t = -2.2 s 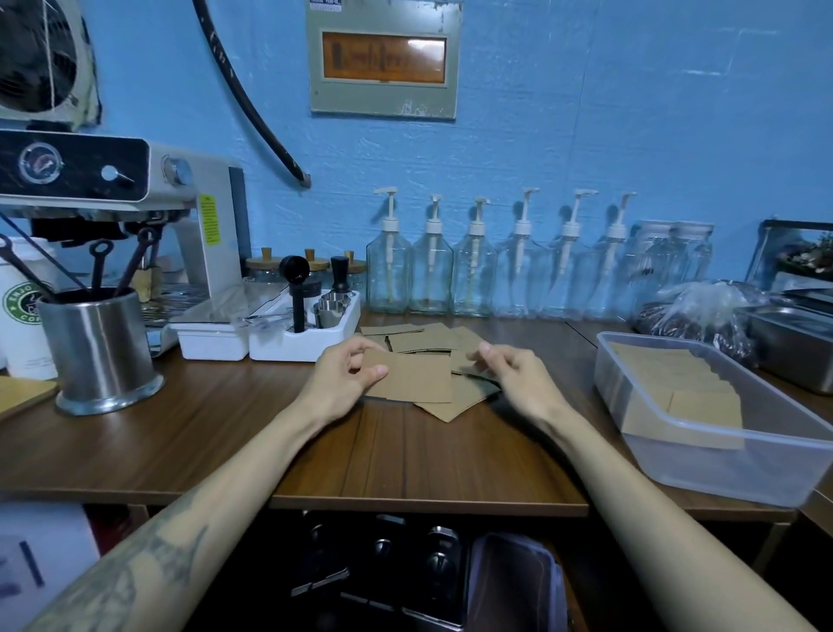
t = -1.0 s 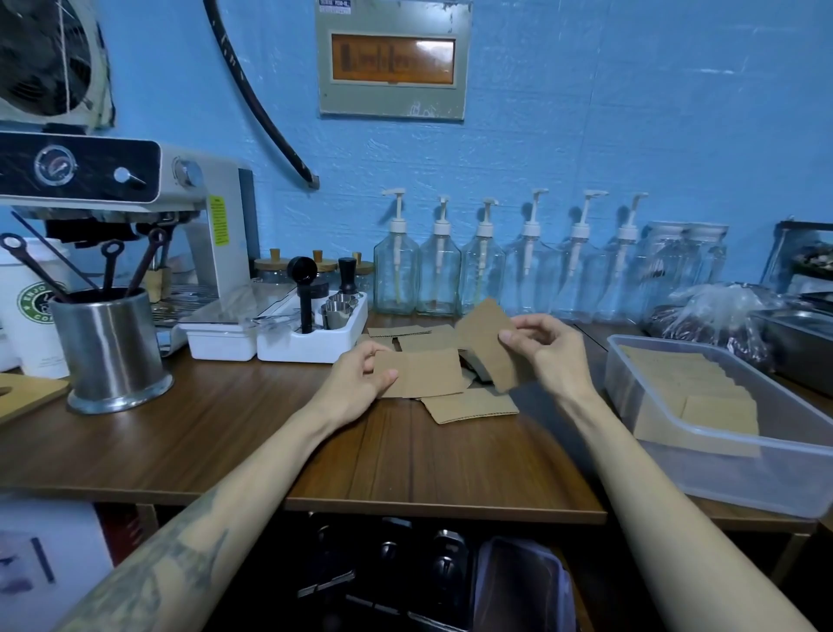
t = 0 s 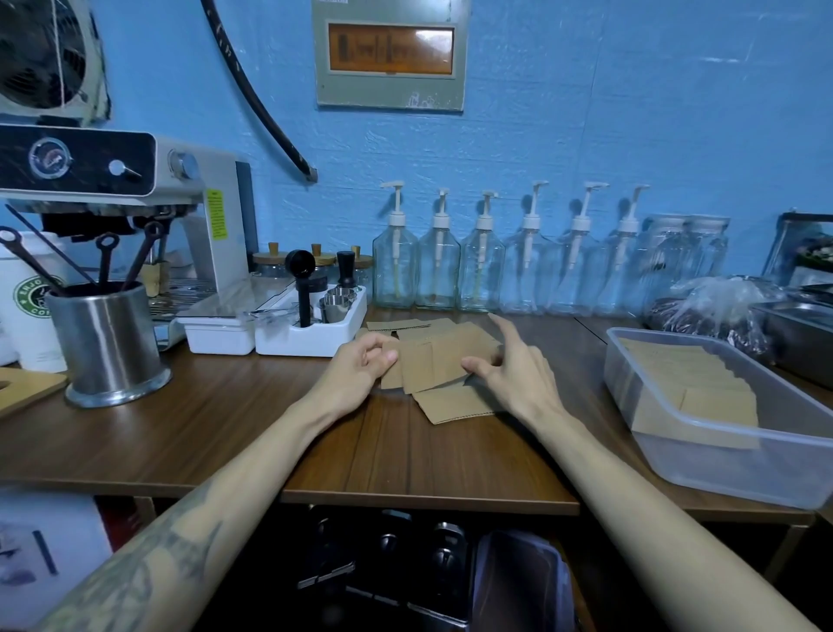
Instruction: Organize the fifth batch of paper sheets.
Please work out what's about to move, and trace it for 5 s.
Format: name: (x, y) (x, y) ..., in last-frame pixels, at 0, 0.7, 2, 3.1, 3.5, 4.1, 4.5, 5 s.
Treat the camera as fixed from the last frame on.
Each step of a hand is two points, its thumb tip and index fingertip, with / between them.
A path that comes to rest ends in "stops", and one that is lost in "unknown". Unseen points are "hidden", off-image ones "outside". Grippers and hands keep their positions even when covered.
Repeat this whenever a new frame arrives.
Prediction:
stack of brown paper sleeves: (394, 369) (414, 369) (398, 364) (416, 366) (418, 366) (368, 367) stops
brown paper sleeve: (448, 357) (431, 368) hidden hidden hidden hidden hidden hidden
brown paper sleeve: (456, 403) (456, 403) (440, 340) (414, 366) hidden hidden hidden hidden
left hand: (393, 353)/(402, 349) (398, 369)/(398, 361) (386, 365)/(390, 348) (395, 343)/(406, 334) (392, 365)/(399, 344) (337, 367)/(344, 347) stops
right hand: (465, 358)/(493, 311) (459, 369)/(447, 330) (459, 340)/(475, 296) (444, 371)/(443, 338) (444, 366)/(448, 332) (457, 366)/(459, 362) (433, 335)/(436, 330) (424, 353)/(429, 315)

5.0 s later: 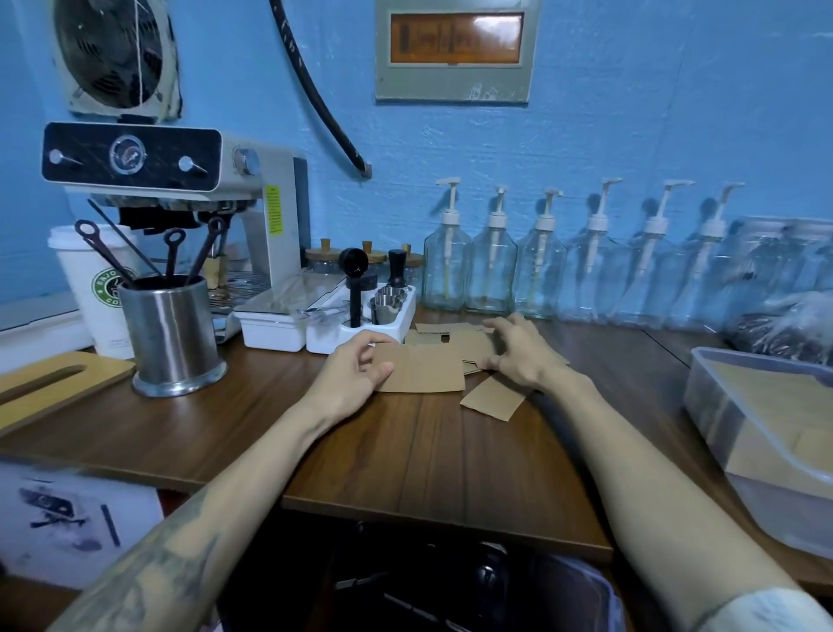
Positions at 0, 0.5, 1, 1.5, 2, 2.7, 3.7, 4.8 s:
brown paper sleeve: (476, 348) (494, 337) (446, 350) (447, 346) (422, 370) hidden hidden hidden
brown paper sleeve: (497, 396) (497, 396) (497, 396) (497, 396) (497, 396) (497, 396) (489, 414) (437, 382)
left hand: (388, 366)/(393, 348) (388, 367)/(393, 348) (389, 364)/(397, 348) (385, 360)/(400, 348) (397, 340)/(408, 345) (404, 371)/(404, 347) (393, 370)/(398, 344) (413, 370)/(412, 350)
right hand: (477, 361)/(484, 321) (515, 329)/(510, 313) (467, 342)/(455, 327) (468, 365)/(483, 293) (454, 374)/(479, 387) (443, 377)/(438, 349) (486, 412)/(484, 376) (464, 382)/(480, 403)

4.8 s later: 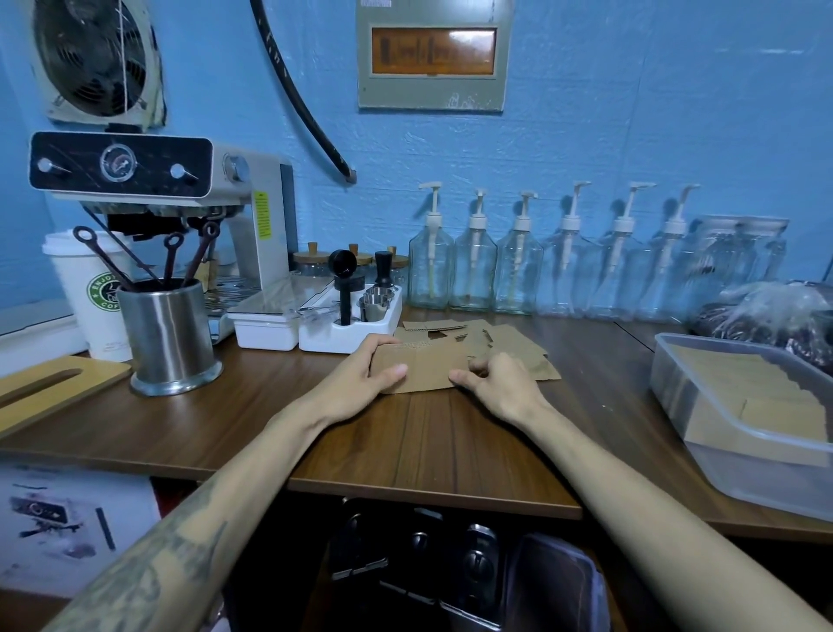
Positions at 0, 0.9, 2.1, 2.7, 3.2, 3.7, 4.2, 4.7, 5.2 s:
brown paper sleeve: hidden (475, 337) (473, 340) (494, 313) (461, 354) (420, 368) hidden hidden hidden
brown paper sleeve: hidden hidden hidden hidden hidden (514, 342) (514, 342) (514, 342) (498, 378)
left hand: (403, 362)/(402, 343) (398, 363)/(402, 345) (391, 361)/(392, 346) (391, 361)/(392, 345) (388, 355)/(394, 347) (402, 369)/(402, 326) (396, 366)/(398, 340) (391, 363)/(390, 343) (391, 364)/(389, 344)
right hand: (451, 372)/(466, 391) (450, 363)/(441, 343) (483, 367)/(481, 324) (500, 328)/(509, 316) (477, 353)/(491, 340) (448, 364)/(461, 327) (450, 366)/(444, 339) (490, 362)/(497, 362) (502, 363)/(487, 351)

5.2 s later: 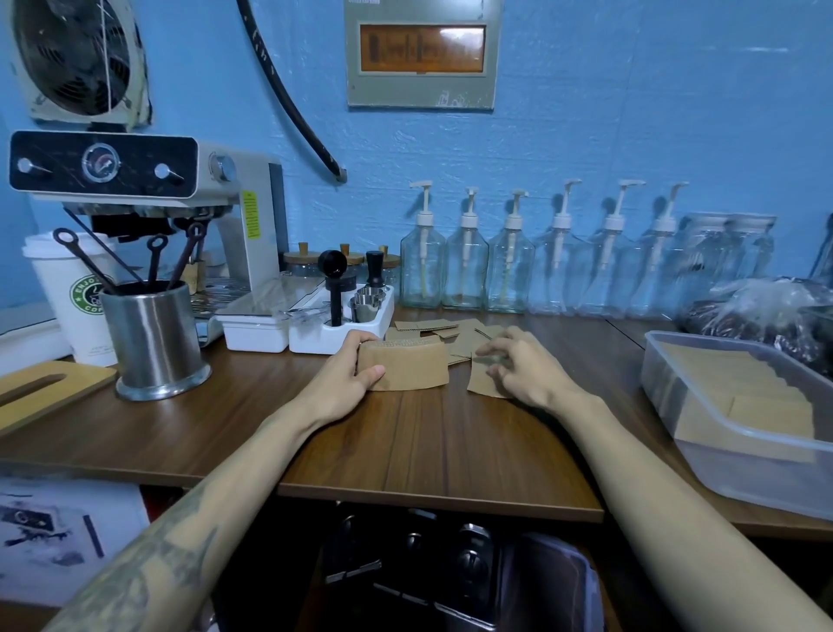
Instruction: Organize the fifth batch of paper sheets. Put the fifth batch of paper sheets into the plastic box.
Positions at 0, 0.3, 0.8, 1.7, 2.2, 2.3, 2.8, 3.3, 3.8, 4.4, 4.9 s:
stack of brown paper sleeves: (404, 365) (404, 365) (401, 365) (412, 374) (418, 378) (417, 380) (416, 376) (416, 376) (413, 378) (563, 327) (772, 381)
brown paper sleeve: (489, 378) (484, 377) (472, 348) (416, 375) hidden hidden hidden hidden hidden hidden hidden
left hand: (382, 365)/(380, 345) (382, 365)/(380, 345) (391, 383)/(388, 338) (390, 373)/(391, 345) (392, 380)/(399, 362) (392, 383)/(399, 363) (394, 374)/(384, 332) (390, 384)/(394, 353) (394, 384)/(396, 351) (513, 376)/(506, 347) (673, 373)/(675, 372)
right hand: (493, 363)/(479, 351) (482, 377)/(481, 345) (500, 334)/(498, 319) (445, 375)/(448, 352) (451, 385)/(448, 363) (451, 385)/(448, 362) (441, 378)/(437, 351) (430, 367)/(434, 346) (412, 367)/(417, 357) (578, 316)/(582, 310) (800, 372)/(803, 368)

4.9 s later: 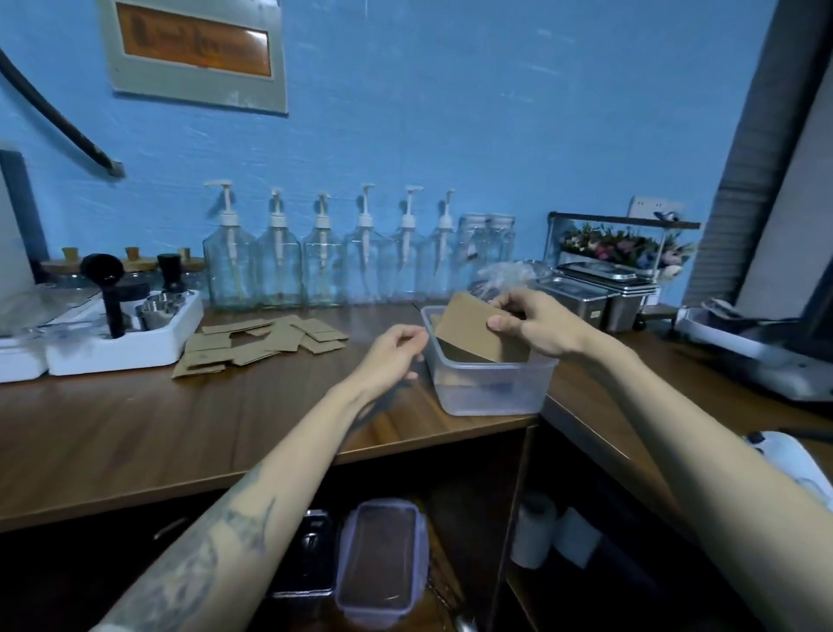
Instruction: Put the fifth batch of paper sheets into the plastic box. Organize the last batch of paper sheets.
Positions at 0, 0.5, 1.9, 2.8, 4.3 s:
stack of brown paper sleeves: (479, 330) (479, 367) (485, 377) stops
brown paper sleeve: hidden hidden hidden (253, 349) (234, 325)
left hand: (423, 334)/(427, 334) (437, 338)/(430, 327) (263, 342)/(265, 331) (233, 356)/(225, 343) (200, 339)/(185, 309)
right hand: (489, 320)/(493, 318) (484, 361)/(481, 356) (320, 337)/(322, 332) (271, 355)/(272, 341) (273, 334)/(268, 326)

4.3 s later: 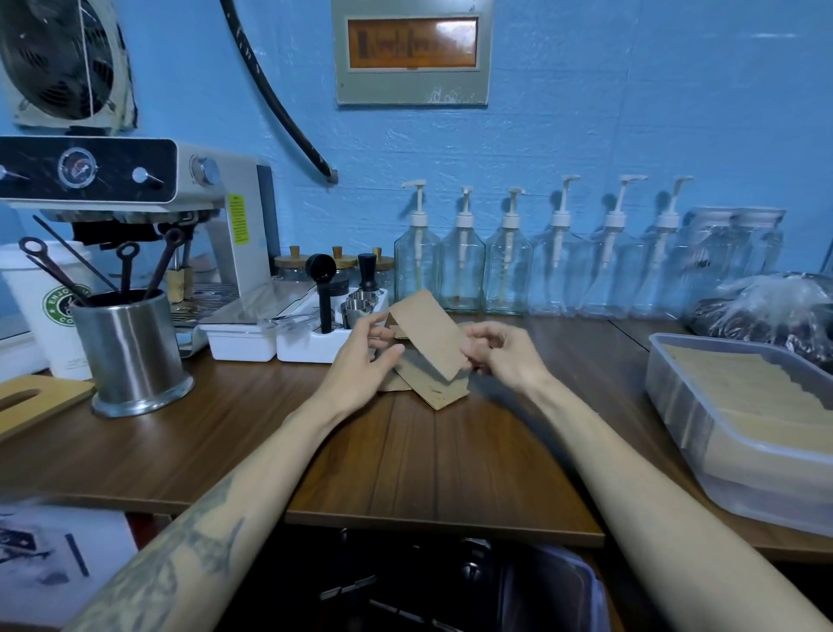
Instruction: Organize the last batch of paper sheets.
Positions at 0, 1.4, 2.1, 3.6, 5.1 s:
brown paper sleeve: (429, 334) (387, 333) (400, 346) (451, 343) (475, 346)
brown paper sleeve: (432, 382) (430, 380) (470, 361) hidden hidden
brown paper sleeve: hidden (398, 378) (398, 378) (398, 378) (419, 383)
left hand: (399, 346)/(386, 313) (360, 329)/(357, 319) (373, 342)/(373, 332) (387, 362)/(392, 343) (414, 385)/(402, 372)
right hand: (467, 349)/(462, 339) (456, 397)/(457, 373) (472, 390)/(484, 353) (475, 345)/(472, 330) (499, 352)/(498, 339)

